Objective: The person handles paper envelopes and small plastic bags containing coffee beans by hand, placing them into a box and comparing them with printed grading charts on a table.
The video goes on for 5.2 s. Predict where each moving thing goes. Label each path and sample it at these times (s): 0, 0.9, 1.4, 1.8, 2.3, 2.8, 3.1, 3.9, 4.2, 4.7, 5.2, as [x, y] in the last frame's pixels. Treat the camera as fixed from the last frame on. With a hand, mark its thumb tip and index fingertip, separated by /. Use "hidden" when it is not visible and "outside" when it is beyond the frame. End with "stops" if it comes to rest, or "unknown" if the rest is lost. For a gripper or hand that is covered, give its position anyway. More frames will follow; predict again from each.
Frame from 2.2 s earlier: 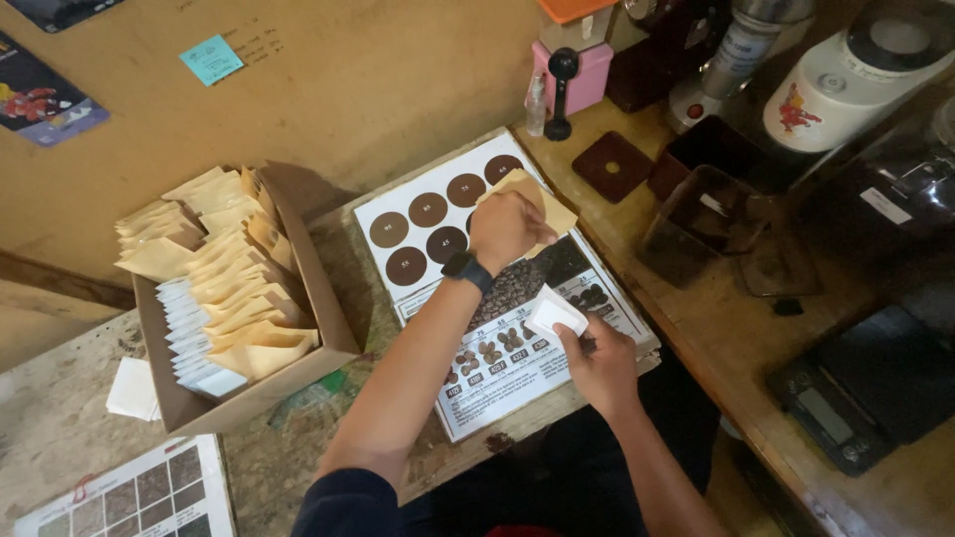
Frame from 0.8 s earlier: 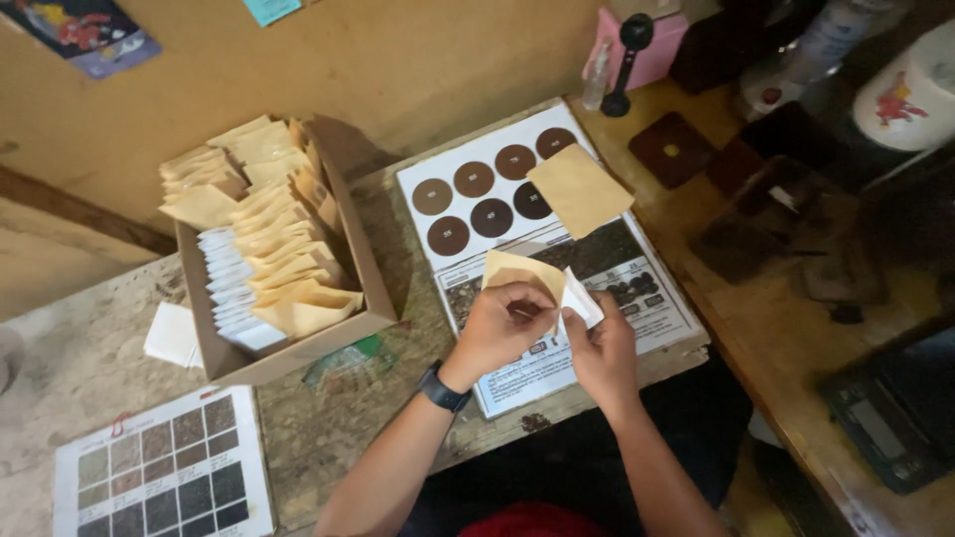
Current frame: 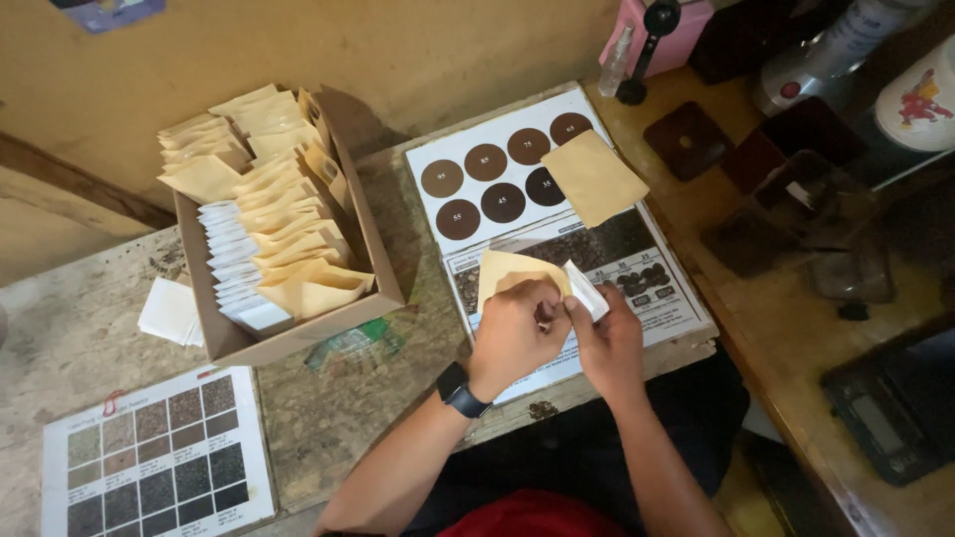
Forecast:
small white sachet: [585, 294] [613, 314] [613, 298] [604, 287] [602, 285] [599, 282] [598, 281] [597, 292] [594, 295] [591, 300] [587, 304]
tan paper envelope: [521, 280] [577, 303] [571, 301] [567, 297] [558, 298] [556, 296] [562, 293] [567, 305] [572, 305] [567, 294] [560, 286]
left hand: [561, 308]/[555, 311] [570, 324]/[592, 266] [587, 333]/[577, 259] [576, 325]/[569, 256] [580, 322]/[568, 259] [575, 321]/[560, 244] [577, 326]/[560, 244] [584, 339]/[573, 266] [589, 346]/[591, 281] [561, 308]/[599, 313] [577, 312]/[571, 319]
right hand: [571, 298]/[578, 301] [601, 318]/[603, 317] [610, 310]/[627, 307] [597, 301]/[608, 310] [569, 311]/[566, 312] [564, 305]/[561, 319] [573, 300]/[574, 317] [593, 312]/[585, 334] [599, 306]/[586, 324] [591, 323]/[589, 334] [583, 323]/[593, 345]

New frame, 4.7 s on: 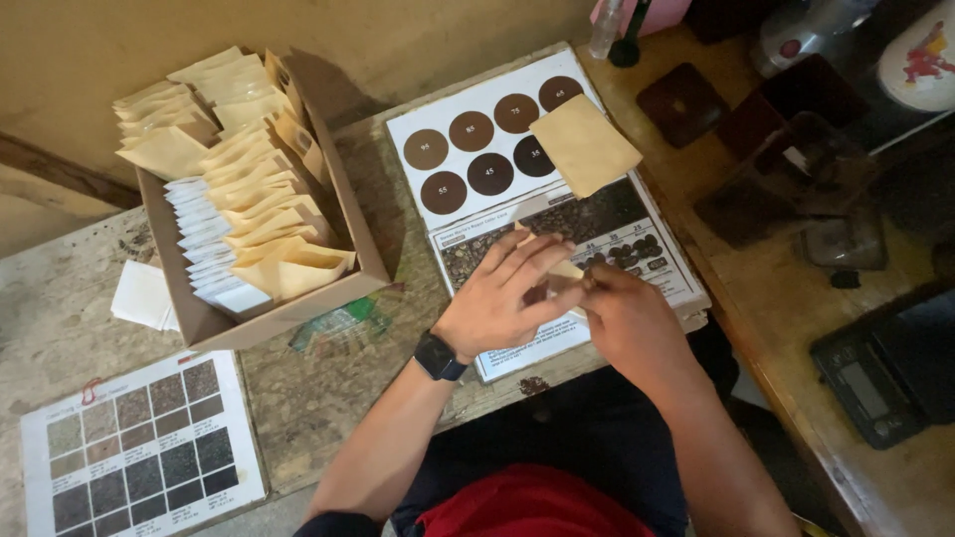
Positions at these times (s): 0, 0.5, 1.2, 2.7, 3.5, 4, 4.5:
small white sachet: [579, 275] [576, 280] [608, 285] [587, 278] [594, 282] [589, 285] [578, 280]
tan paper envelope: [555, 270] [547, 261] [533, 280] [542, 332] [544, 355] [535, 356] [521, 352]
left hand: [548, 285]/[587, 289] [565, 289]/[559, 296] [530, 269]/[530, 277] [544, 306]/[558, 312] [567, 322]/[577, 328] [574, 323]/[577, 331] [561, 322]/[567, 326]
right hand: [580, 299]/[578, 311] [571, 299]/[581, 321] [632, 301]/[635, 265] [599, 273]/[595, 257] [594, 284]/[596, 255] [585, 284]/[589, 258] [572, 292]/[577, 281]

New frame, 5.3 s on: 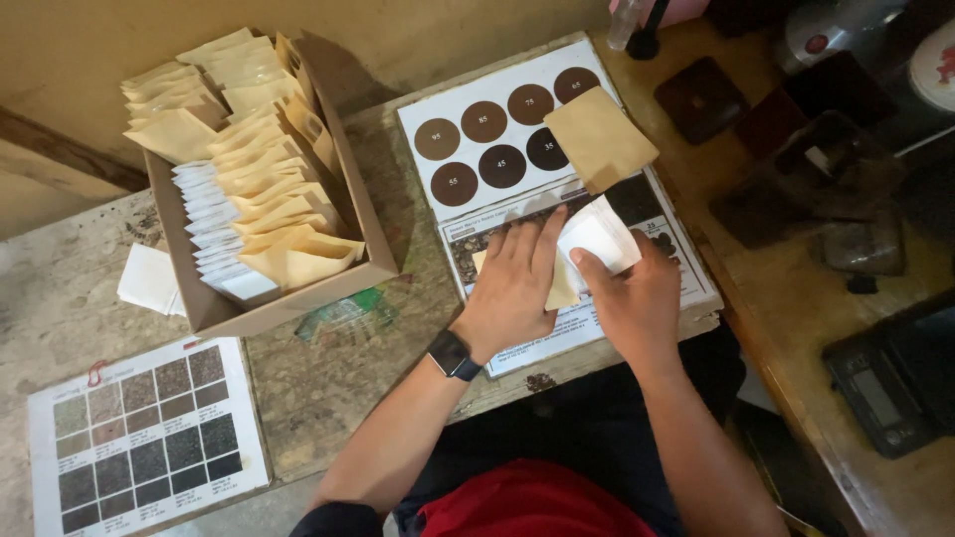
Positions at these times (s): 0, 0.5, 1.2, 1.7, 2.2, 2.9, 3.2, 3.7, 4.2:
small white sachet: [598, 243] [600, 253] [597, 252] [600, 253] [604, 256] [615, 263] [621, 261] [605, 266] [604, 271]
tan paper envelope: [537, 277] [549, 292] [548, 295] [551, 298] [554, 301] [548, 324] [553, 327] [551, 337] [546, 346]
left hand: [546, 297]/[561, 204] [542, 314]/[566, 212] [544, 318]/[568, 213] [550, 323]/[573, 220] [575, 326]/[582, 228] [581, 298]/[589, 289] [582, 302]/[595, 291] [578, 305]/[573, 305] [577, 311]/[579, 313]
right hand: [571, 249]/[596, 247] [578, 270]/[601, 295] [577, 256]/[598, 275] [589, 249]/[605, 268] [579, 263]/[588, 276] [598, 271]/[593, 265] [594, 272]/[597, 286] [585, 279]/[591, 279] [605, 265]/[602, 306]

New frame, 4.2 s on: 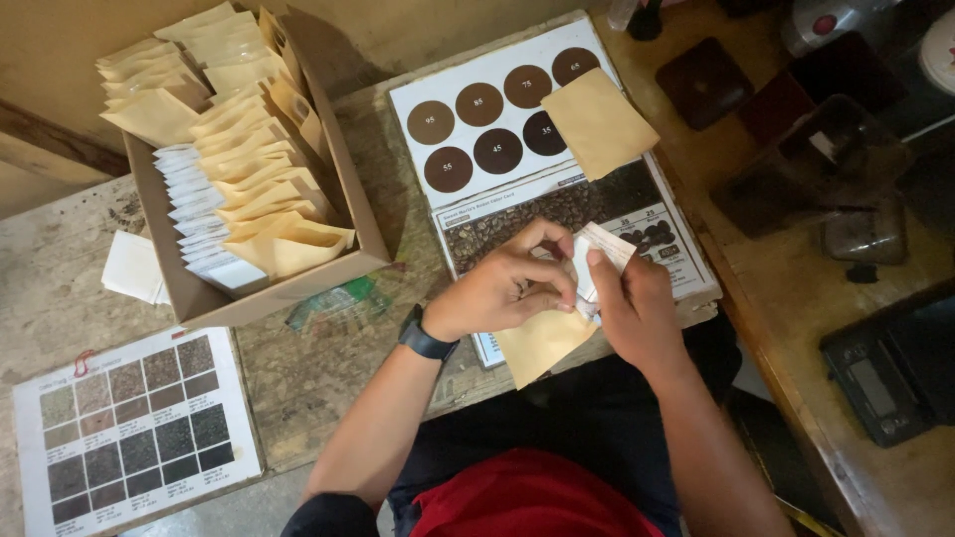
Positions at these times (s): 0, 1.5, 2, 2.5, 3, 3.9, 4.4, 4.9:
small white sachet: [601, 261] [557, 256] [577, 235] [592, 242] [581, 240] [552, 247] stops
tan paper envelope: [542, 339] [518, 257] [541, 240] [493, 226] [503, 215] [502, 207] stops
left hand: [574, 303]/[575, 305] [547, 269]/[549, 239] [544, 243]/[550, 226] [540, 249]/[554, 225] [546, 227]/[533, 219] [520, 230]/[524, 226] stops
right hand: [603, 255]/[599, 297] [568, 256]/[572, 264] [593, 245]/[580, 212] [568, 240]/[572, 233] [571, 250]/[564, 272] [549, 248]/[538, 222] [549, 249]/[535, 220] [551, 245]/[532, 227]

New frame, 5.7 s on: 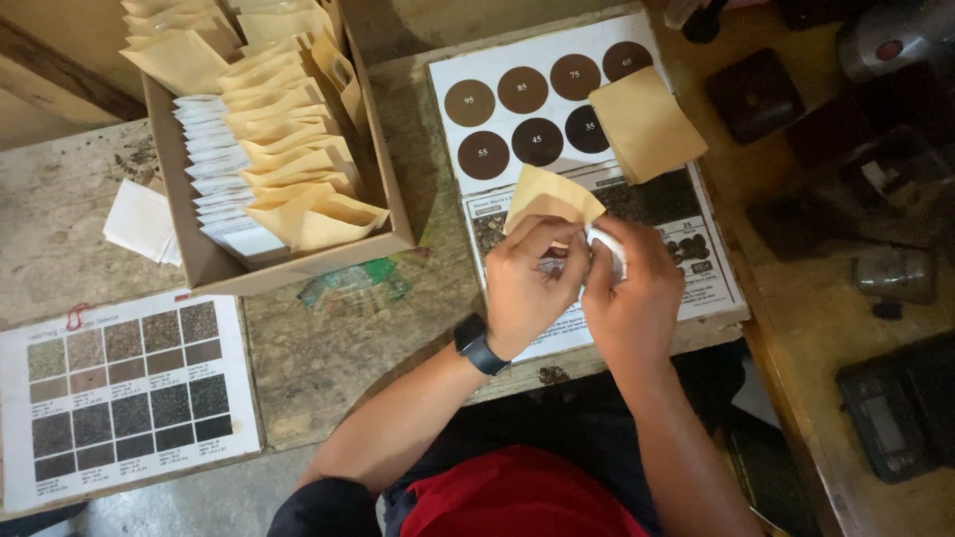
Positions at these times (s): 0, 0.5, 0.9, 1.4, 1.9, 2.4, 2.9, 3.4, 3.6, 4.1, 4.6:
small white sachet: [606, 252] [591, 246] [557, 281] [546, 292] [581, 264] [636, 251] [630, 256] [567, 292] [557, 287] [552, 287] [619, 243]
tan paper envelope: [552, 204] [547, 200] [544, 220] [535, 217] [553, 194] [569, 194] [551, 207] [537, 239] [535, 238] [536, 234] [564, 205]
left hand: [576, 234]/[580, 230] [529, 191]/[559, 208] [536, 198]/[564, 212] [536, 210]/[568, 211] [567, 208]/[591, 230] [595, 251]/[581, 252] [588, 258]/[588, 268] [539, 211]/[562, 230] [536, 221]/[559, 223] [537, 217]/[570, 227] [609, 262]/[583, 258]
right hand: [604, 239]/[599, 222] [599, 246]/[597, 230] [554, 266]/[553, 258] [544, 281]/[544, 269] [577, 260]/[572, 247] [616, 246]/[610, 249] [606, 240]/[598, 233] [565, 279]/[560, 276] [579, 282]/[556, 271] [574, 276]/[555, 273] [619, 241]/[611, 238]

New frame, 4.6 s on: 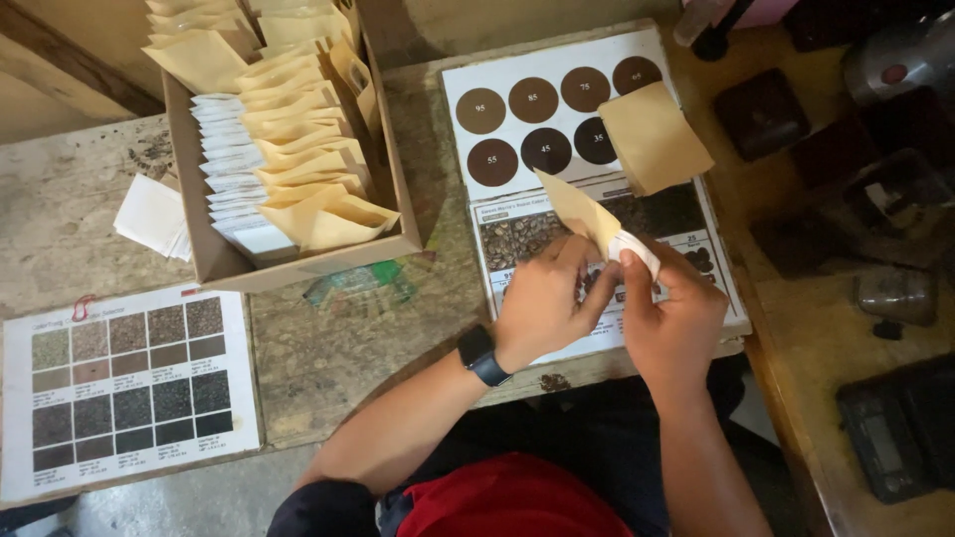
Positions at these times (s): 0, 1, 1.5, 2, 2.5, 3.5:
small white sachet: [633, 254] [624, 263] [625, 264] [608, 276] [607, 275] hidden
tan paper envelope: [579, 213] [575, 207] [576, 205] [574, 208] [575, 220] [607, 262]
left hand: [621, 271]/[595, 267] [604, 265]/[584, 288] [604, 270]/[589, 277] [590, 262]/[580, 275] [596, 272]/[585, 286] [624, 315]/[597, 337]
right hand: [633, 251]/[625, 248] [621, 270]/[618, 262] [624, 265]/[620, 250] [603, 276]/[606, 262] [598, 265]/[600, 249] [624, 289]/[630, 287]

